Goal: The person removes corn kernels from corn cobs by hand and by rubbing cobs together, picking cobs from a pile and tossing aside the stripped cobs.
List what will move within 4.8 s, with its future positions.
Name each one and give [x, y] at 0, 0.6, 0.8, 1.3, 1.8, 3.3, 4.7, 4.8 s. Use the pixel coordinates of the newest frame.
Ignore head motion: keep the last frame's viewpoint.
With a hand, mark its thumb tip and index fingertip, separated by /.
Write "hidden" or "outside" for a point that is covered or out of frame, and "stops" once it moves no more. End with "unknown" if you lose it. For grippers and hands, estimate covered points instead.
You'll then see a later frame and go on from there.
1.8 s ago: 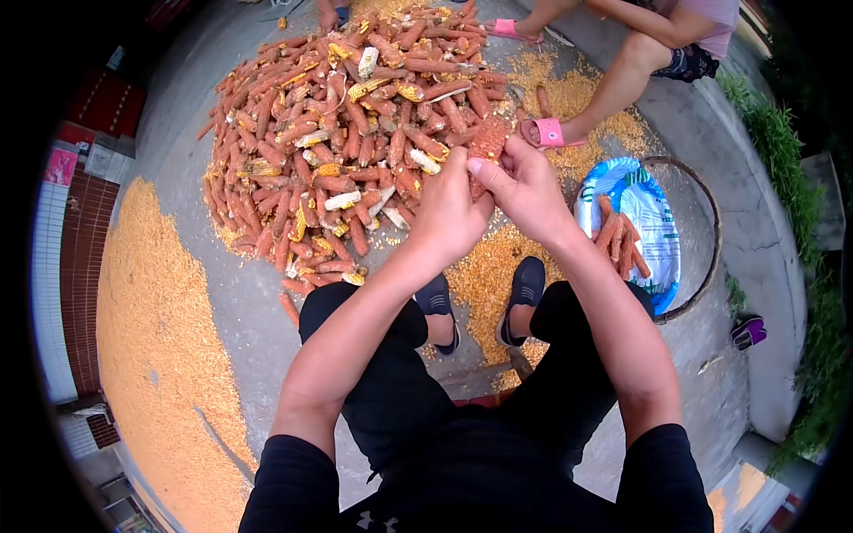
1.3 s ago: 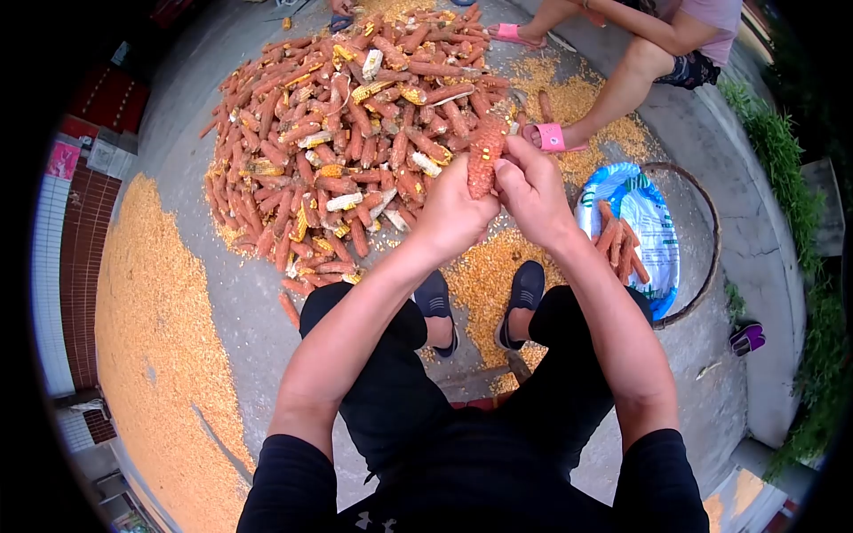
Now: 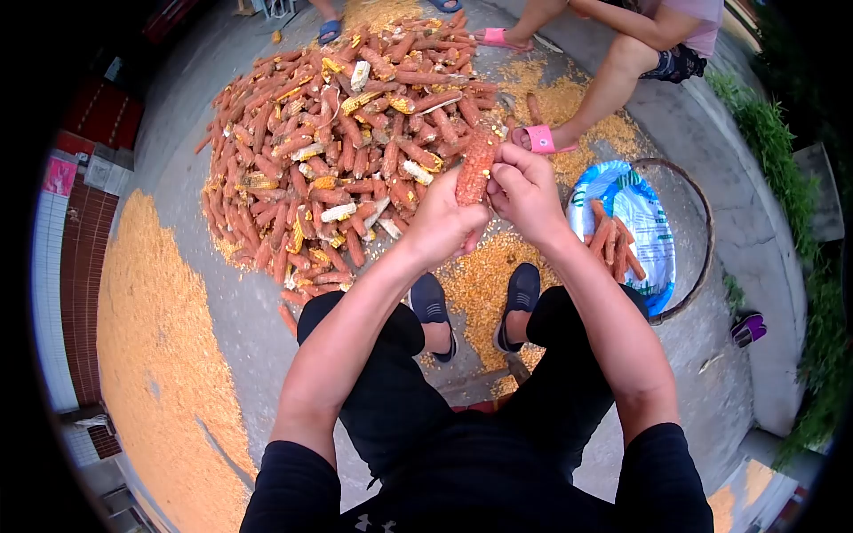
red corn cob, nearly bare: [476, 167] [476, 166] [478, 175] [489, 176] [483, 177] [577, 180] hidden hidden
left hand: [485, 215]/[493, 195] [486, 215]/[494, 199] [490, 215]/[494, 194] [489, 225]/[493, 211] [488, 221]/[500, 197] [413, 213]/[407, 195] [315, 296]/[294, 301] [325, 292]/[303, 298]
right hand: [494, 170]/[488, 179] [485, 175]/[489, 177] [494, 157]/[499, 170] [506, 161]/[509, 173] [507, 153]/[505, 175] [592, 167]/[589, 167] [573, 262]/[570, 262] [570, 259]/[567, 257]

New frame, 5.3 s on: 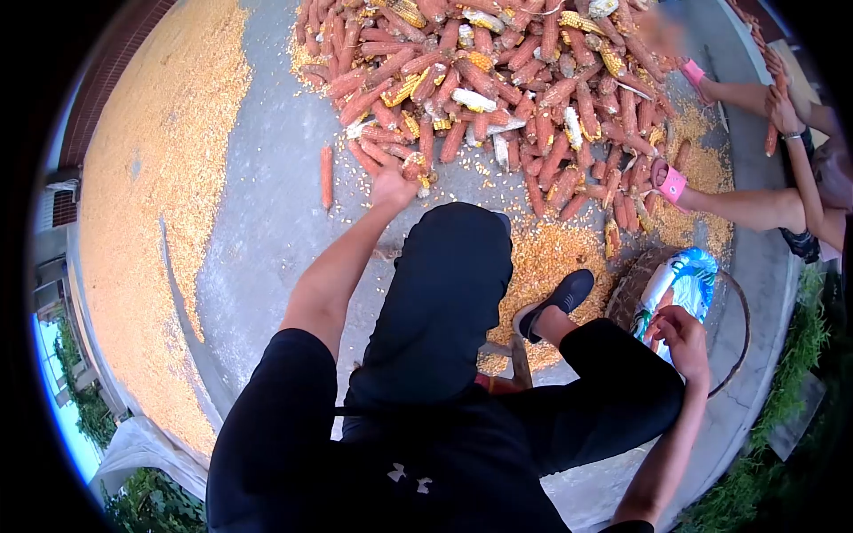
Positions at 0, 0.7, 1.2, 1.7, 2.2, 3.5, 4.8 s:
long red cob with yellow kernels at the tip: [413, 169] [642, 121] [737, 207] [738, 242] [739, 250] [708, 291] [699, 271]
left hand: [418, 180]/[396, 159] [654, 137]/[641, 101] [729, 230]/[741, 203] [711, 262]/[727, 238] [715, 295]/[716, 281] [721, 324]/[721, 312] [727, 293]/[716, 293]
right hand: [663, 324]/[661, 315] [694, 239]/[698, 217] [733, 230]/[730, 205] [761, 236]/[749, 232] [767, 248]/[755, 243] [769, 254]/[744, 247] [749, 243]/[725, 247]

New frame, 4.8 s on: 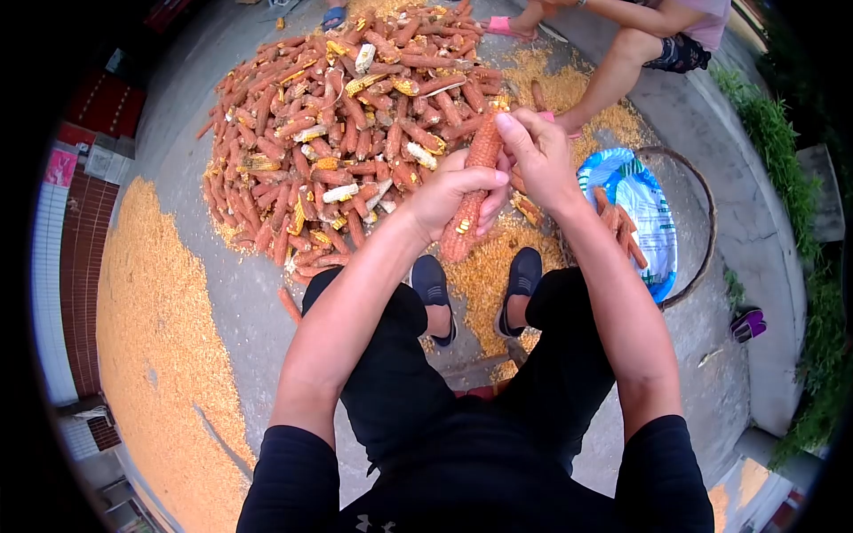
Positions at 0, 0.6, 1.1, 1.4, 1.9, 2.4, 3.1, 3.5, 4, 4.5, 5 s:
long red cob with yellow kernels at the tip: [476, 180] [449, 162] [442, 163] [475, 146] [489, 157] [479, 160] [465, 198] [459, 208] stops
left hand: [503, 169]/[507, 178] [461, 120]/[474, 145] [449, 114]/[460, 128] [493, 162]/[492, 132] [499, 169]/[503, 148] [492, 168]/[501, 154] [493, 197]/[489, 198] [497, 195]/[495, 189] [508, 190]/[504, 167] [505, 190]/[503, 170] [498, 186]/[498, 191]
right hand: [506, 115]/[504, 139] [482, 143]/[493, 148] [475, 151]/[478, 154] [507, 114]/[499, 129] [510, 132]/[502, 123] [497, 142]/[489, 133] [503, 156]/[493, 153] [498, 156]/[473, 148] [501, 144]/[484, 141] [497, 154]/[481, 146] [496, 150]/[485, 150]

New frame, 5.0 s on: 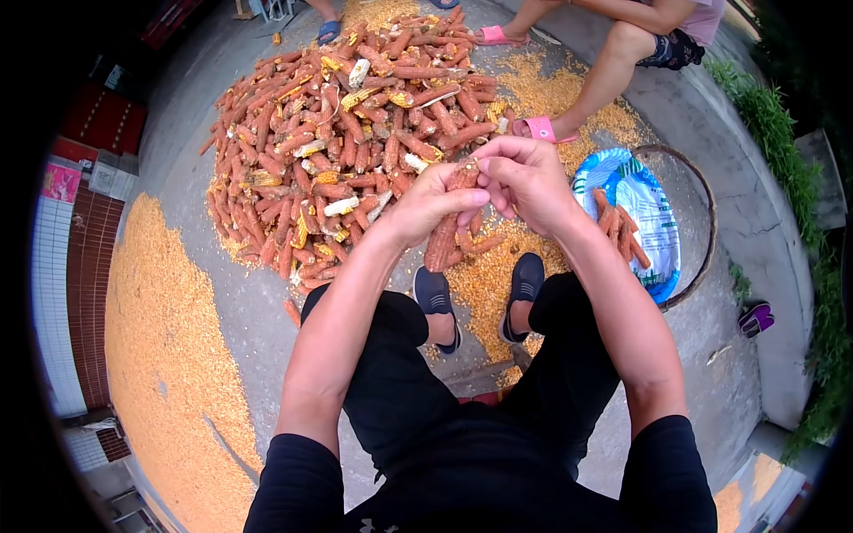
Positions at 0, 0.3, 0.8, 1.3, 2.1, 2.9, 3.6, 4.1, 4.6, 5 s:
long red cob with yellow kernels at the tip: [450, 216] [443, 221] [442, 226] [439, 233] [441, 205] [667, 249] hidden hidden hidden hidden
dark brown corn cob: hidden hidden hidden hidden hidden hidden [369, 372] [369, 372] [326, 313] [377, 231]
left hand: [486, 195]/[487, 200] [483, 208]/[477, 206] [477, 216]/[482, 214] [477, 217]/[478, 217] [415, 134]/[424, 167] [380, 195]/[371, 208] [351, 369]/[347, 375] [359, 366]/[366, 374] [329, 313]/[331, 306] [378, 237]/[378, 220]
right hand: [482, 160]/[472, 160] [481, 160]/[473, 167] [475, 168]/[472, 175] [479, 179]/[477, 180] [453, 242]/[466, 233] [671, 254]/[662, 268] [642, 234]/[637, 232] [624, 243]/[621, 243] [592, 233]/[592, 224] [397, 222]/[400, 207]

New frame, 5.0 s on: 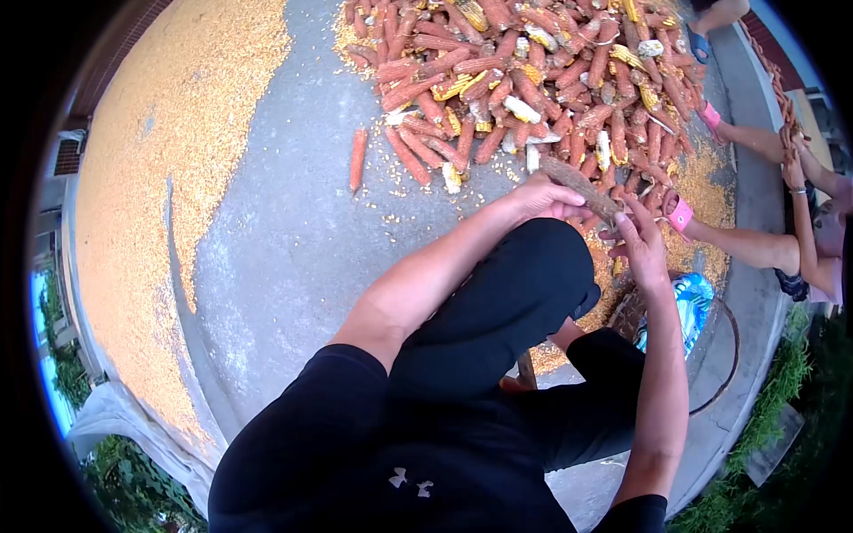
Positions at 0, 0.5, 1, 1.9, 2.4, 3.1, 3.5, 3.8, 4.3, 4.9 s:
dark brown corn cob: [580, 189] [688, 329] hidden hidden hidden hidden hidden hidden hidden hidden
bunch of bare orange-red cobs: [357, 160] [359, 156] [374, 155] [433, 147] [736, 161] [724, 199] [717, 190] [725, 199] [757, 221] [750, 239]
left hand: [581, 197]/[587, 180] [361, 167]/[339, 168] [393, 166]/[392, 172] [423, 135]/[427, 131] [752, 165]/[746, 137] [742, 218]/[742, 207] [736, 206]/[734, 179] [736, 203]/[734, 181] [761, 251]/[766, 212] [763, 239]/[752, 242]
right hand: [620, 214]/[619, 197] [699, 339]/[696, 343] [657, 378]/[662, 369] [666, 362]/[667, 357] [727, 272]/[775, 238] [723, 279]/[744, 266] [738, 271]/[731, 262] [731, 266]/[723, 261] [723, 283]/[743, 236] [728, 299]/[725, 259]

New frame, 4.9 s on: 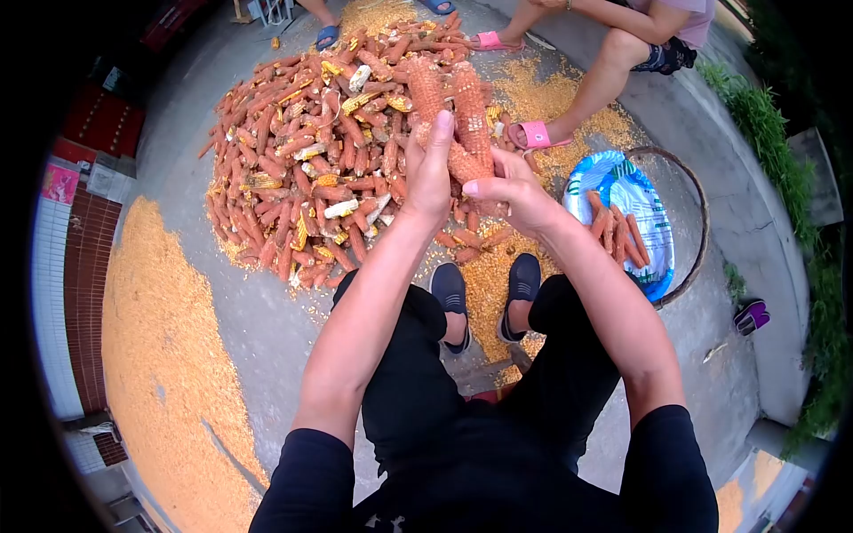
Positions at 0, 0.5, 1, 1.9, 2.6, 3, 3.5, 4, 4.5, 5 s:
bunch of bare orange-red cobs: [453, 123] [519, 136] [621, 212] hidden hidden hidden hidden hidden hidden hidden
red cob with a patch of yellow kernels: hidden hidden [458, 244] [465, 223] [461, 232] [437, 203] [335, 185] [331, 244] [357, 246] [403, 169]
left hand: [439, 115]/[466, 117] [511, 155]/[495, 139] [447, 148]/[444, 138] [442, 151]/[435, 137] [455, 151]/[445, 139] [433, 159]/[411, 145] [420, 129]/[407, 137] [424, 131]/[422, 142] [426, 126]/[427, 142] [376, 119]/[384, 123]
right hand: [470, 188]/[455, 162] [504, 179]/[500, 140] [614, 227]/[629, 222] [489, 244]/[490, 238] [479, 250]/[490, 251] [489, 210]/[495, 186] [428, 199]/[443, 171] [441, 166]/[442, 176] [451, 169]/[440, 185] [430, 194]/[446, 177]

